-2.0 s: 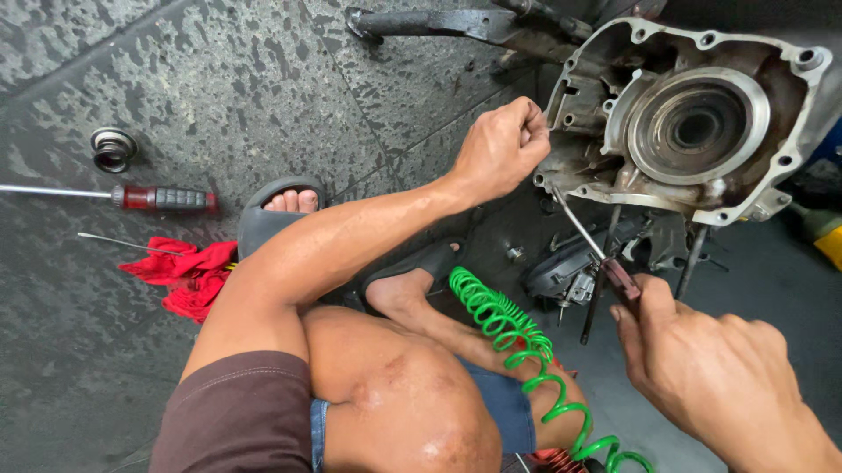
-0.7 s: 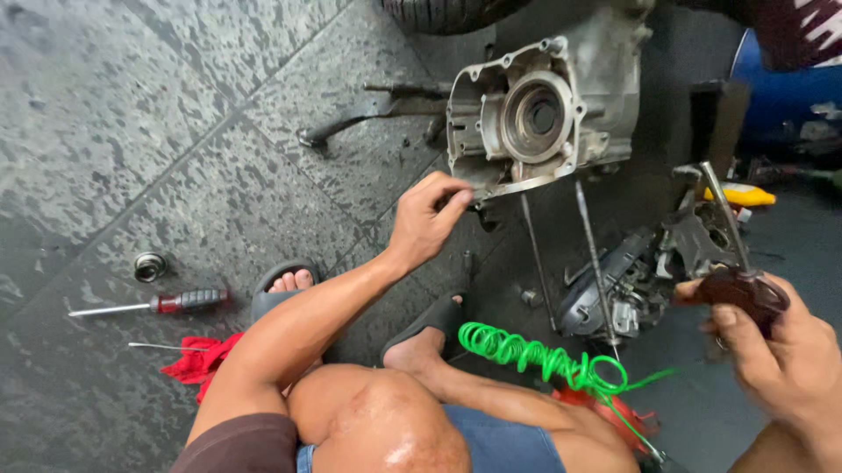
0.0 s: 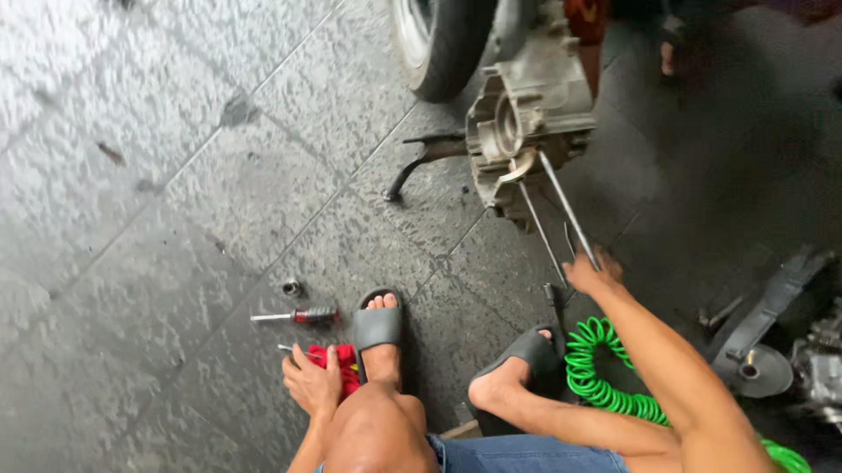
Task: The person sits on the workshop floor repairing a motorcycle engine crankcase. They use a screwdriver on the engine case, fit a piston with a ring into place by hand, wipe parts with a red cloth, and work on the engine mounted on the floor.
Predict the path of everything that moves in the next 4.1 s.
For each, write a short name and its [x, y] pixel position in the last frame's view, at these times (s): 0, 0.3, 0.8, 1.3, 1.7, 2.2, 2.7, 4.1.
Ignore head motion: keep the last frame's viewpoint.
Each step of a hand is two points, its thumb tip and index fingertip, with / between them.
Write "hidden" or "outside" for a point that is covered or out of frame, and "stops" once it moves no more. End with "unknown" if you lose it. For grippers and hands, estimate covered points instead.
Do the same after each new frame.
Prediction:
dark red air blow gun: [601, 260] [632, 232] stops
green coiled air hose: [599, 390] [596, 361] stops
large crumpled red cloth: [337, 368] [324, 365] [317, 353] [397, 268] [400, 250] [380, 242] [326, 252] [355, 266]
left hand: [334, 351]/[293, 347] [347, 366]/[333, 338] [315, 342]/[301, 331] [399, 264]/[395, 251] [393, 239]/[409, 232] [375, 232]/[394, 224] [324, 242]/[331, 244] [347, 259]/[350, 244]
right hand: [562, 267]/[581, 244] [466, 294]/[472, 264] [402, 306]/[402, 281] [396, 307]/[395, 299] [432, 261]/[433, 246] [409, 230]/[408, 223] [418, 211]/[414, 210] [370, 262]/[367, 258]

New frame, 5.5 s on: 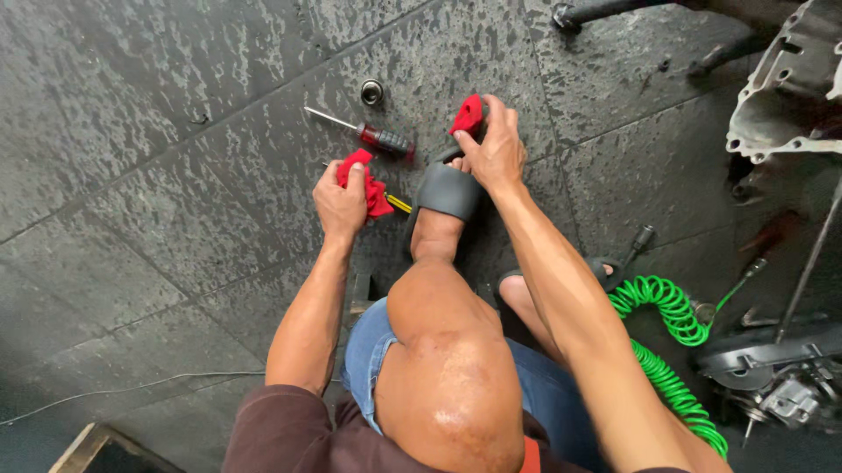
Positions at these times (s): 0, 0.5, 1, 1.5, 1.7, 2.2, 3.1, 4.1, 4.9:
small red cloth scrap: [468, 116] [541, 150] [716, 174] [803, 156] [841, 157] [789, 158] [816, 146] [800, 144] [795, 144]
left hand: [359, 162]/[354, 161] [532, 165]/[536, 132] [716, 166]/[724, 154] [804, 148]/[819, 139] [839, 160]/outside [784, 153]/[801, 137] [831, 155]/outside [820, 152]/[832, 147] [819, 150]/[828, 143]
right hand: [468, 134]/[486, 108] [537, 161]/[537, 152] [671, 303]/[725, 271] outside outside outside outside outside outside

